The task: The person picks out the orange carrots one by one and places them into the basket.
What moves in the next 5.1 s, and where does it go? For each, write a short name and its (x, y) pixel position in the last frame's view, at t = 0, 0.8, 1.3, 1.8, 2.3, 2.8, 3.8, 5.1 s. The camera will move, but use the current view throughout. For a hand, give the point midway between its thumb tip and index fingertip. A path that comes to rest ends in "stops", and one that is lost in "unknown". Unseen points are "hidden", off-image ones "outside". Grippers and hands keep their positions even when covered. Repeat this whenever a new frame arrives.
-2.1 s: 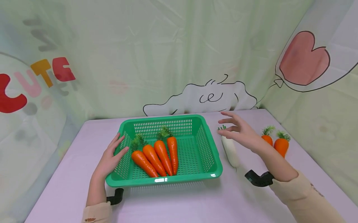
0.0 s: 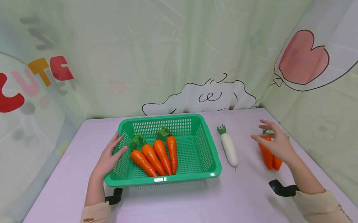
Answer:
orange carrot with green top: (266, 152) (266, 152) (266, 152) (264, 148) (260, 145) (257, 145) (255, 136) (236, 130)
right hand: (265, 127) (269, 133) (269, 137) (268, 141) (265, 141) (263, 141) (261, 130) (241, 122)

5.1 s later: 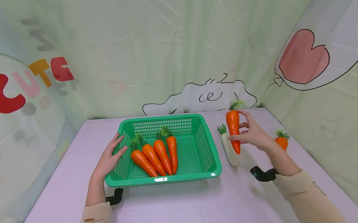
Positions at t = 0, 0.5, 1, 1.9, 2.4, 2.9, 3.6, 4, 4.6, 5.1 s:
orange carrot with green top: (234, 129) (224, 126) (212, 124) (190, 121) (177, 124) (164, 133) (151, 145) (149, 154) (146, 156) (147, 156)
right hand: (241, 122) (230, 119) (218, 118) (195, 116) (182, 119) (169, 129) (155, 142) (152, 151) (151, 150) (155, 141)

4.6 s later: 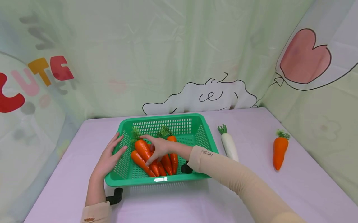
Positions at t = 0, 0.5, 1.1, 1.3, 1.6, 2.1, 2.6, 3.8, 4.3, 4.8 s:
right hand: (151, 150) (155, 141) (166, 126) (174, 123) (191, 118) (213, 116) (231, 116) (267, 122) (278, 126) (284, 130)

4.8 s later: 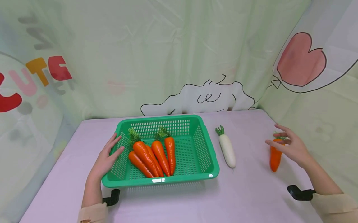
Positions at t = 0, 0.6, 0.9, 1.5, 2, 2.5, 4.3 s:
orange carrot with green top: (276, 154) (276, 154) (276, 154) (275, 153) (275, 153) (274, 152) (261, 142)
right hand: (280, 132) (284, 136) (284, 138) (283, 144) (282, 147) (281, 148) (268, 136)

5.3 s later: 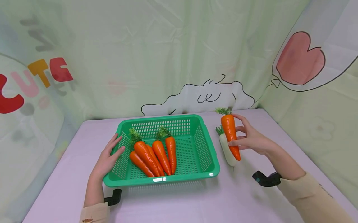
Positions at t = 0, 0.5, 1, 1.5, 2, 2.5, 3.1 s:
orange carrot with green top: (230, 135) (214, 133) (197, 130) (184, 128) (174, 133) (167, 143) hidden
right hand: (238, 128) (221, 126) (204, 122) (190, 122) (180, 128) (173, 138) unknown

